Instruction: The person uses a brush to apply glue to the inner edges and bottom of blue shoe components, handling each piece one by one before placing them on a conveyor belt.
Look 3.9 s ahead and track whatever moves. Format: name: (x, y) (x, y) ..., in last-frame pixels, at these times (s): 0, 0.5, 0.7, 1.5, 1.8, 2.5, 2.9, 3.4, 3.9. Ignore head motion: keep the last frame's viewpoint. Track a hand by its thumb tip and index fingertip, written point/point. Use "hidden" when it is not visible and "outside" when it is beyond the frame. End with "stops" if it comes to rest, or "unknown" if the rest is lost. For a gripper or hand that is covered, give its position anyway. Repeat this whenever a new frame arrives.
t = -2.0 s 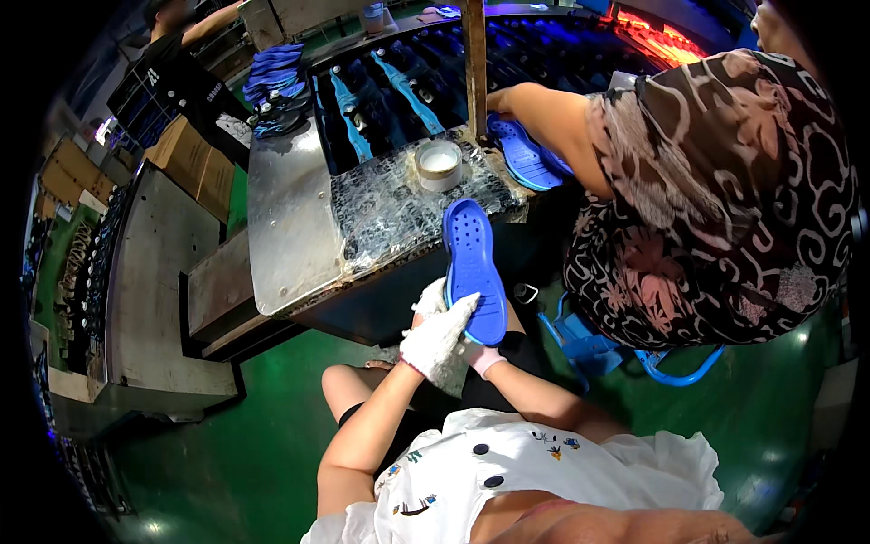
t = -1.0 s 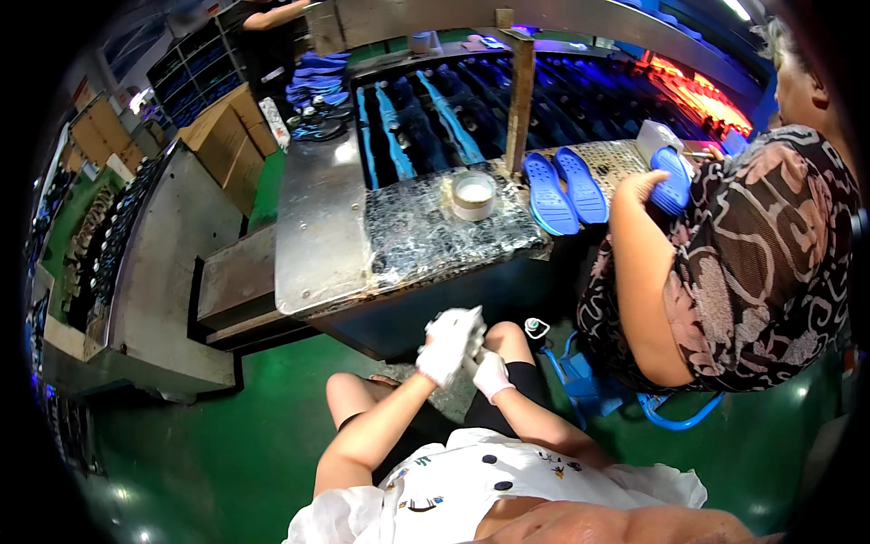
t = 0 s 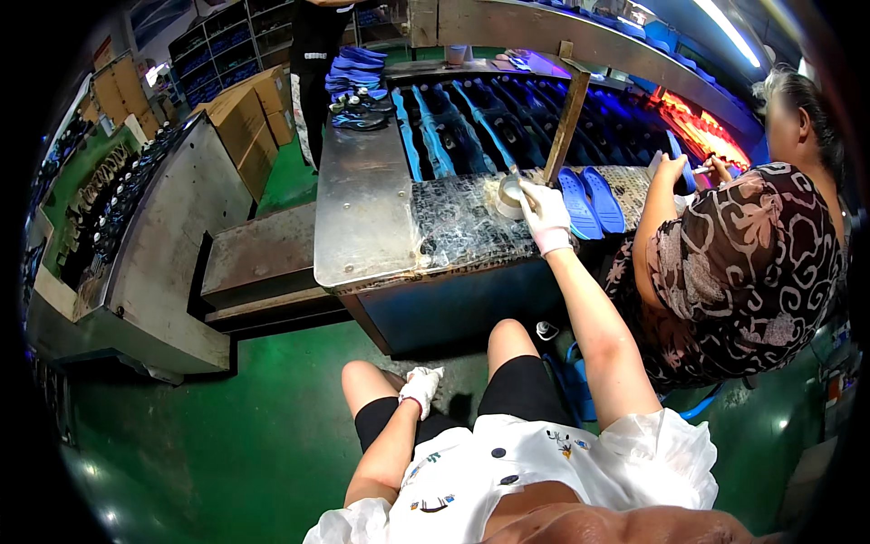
left hand: (442, 370)/(433, 372) (447, 373)/(440, 378) (449, 371)/(443, 379) (469, 365)/(467, 378) (464, 365)/(462, 376) (472, 362)/(470, 376) (464, 367)/(463, 384) (465, 364)/(464, 376) (460, 366)/(456, 376)
right hand: (525, 198)/(523, 183) (562, 228)/(559, 199) (529, 254)/(513, 247) (479, 525)/(459, 510) (488, 475)/(475, 462) (672, 529)/(681, 526) (721, 540)/(729, 540) (745, 536)/outside outside

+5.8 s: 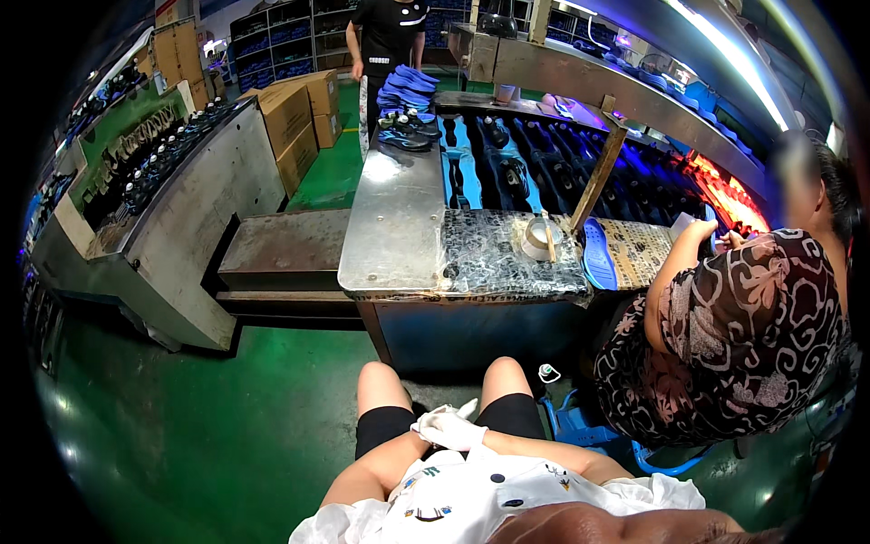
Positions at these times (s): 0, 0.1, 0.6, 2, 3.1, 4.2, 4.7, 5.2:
left hand: (459, 401)/(461, 400) (458, 399)/(460, 399) (455, 392)/(461, 394) (463, 386)/(465, 404) (459, 405)/(461, 402) (454, 394)/(458, 397) (456, 392)/(459, 398) (454, 347)/(451, 336)
right hand: (420, 428)/(422, 431) (419, 425)/(422, 429) (450, 391)/(453, 403) (462, 384)/(457, 385) (463, 384)/(457, 385) (456, 387)/(450, 389) (458, 387)/(452, 389) (493, 366)/(486, 365)

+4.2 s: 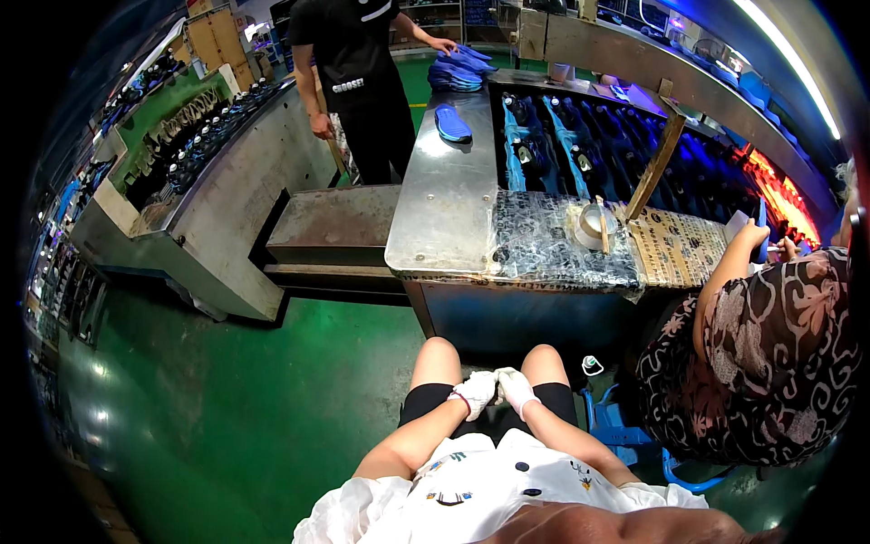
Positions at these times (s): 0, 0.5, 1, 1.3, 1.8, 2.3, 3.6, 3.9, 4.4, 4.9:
wooden glue brush: (602, 226) (602, 226) (602, 226) (602, 226) (605, 221) (620, 215) (553, 330) (559, 332) (562, 336) (577, 332)
blue shoe sole: hidden (480, 120) (480, 120) (479, 205) (470, 259) (466, 264) (454, 254) (455, 259) stops
left hand: (496, 381)/(499, 383) (498, 378)/(500, 385) (500, 334)/(498, 321) (484, 249)/(484, 234) (459, 314)/(459, 299) (441, 281)/(450, 284) (492, 307)/(466, 289) (493, 308)/(469, 293) (492, 309)/(472, 296) (487, 307)/(467, 290)
right hand: (498, 373)/(492, 374) (501, 374)/(494, 374) (538, 356)/(532, 353) (618, 286)/(626, 276) (600, 252)/(598, 230) (627, 201)/(630, 209) (558, 334)/(560, 329) (565, 333)/(565, 330) (568, 336)/(568, 335) (587, 329)/(584, 327)

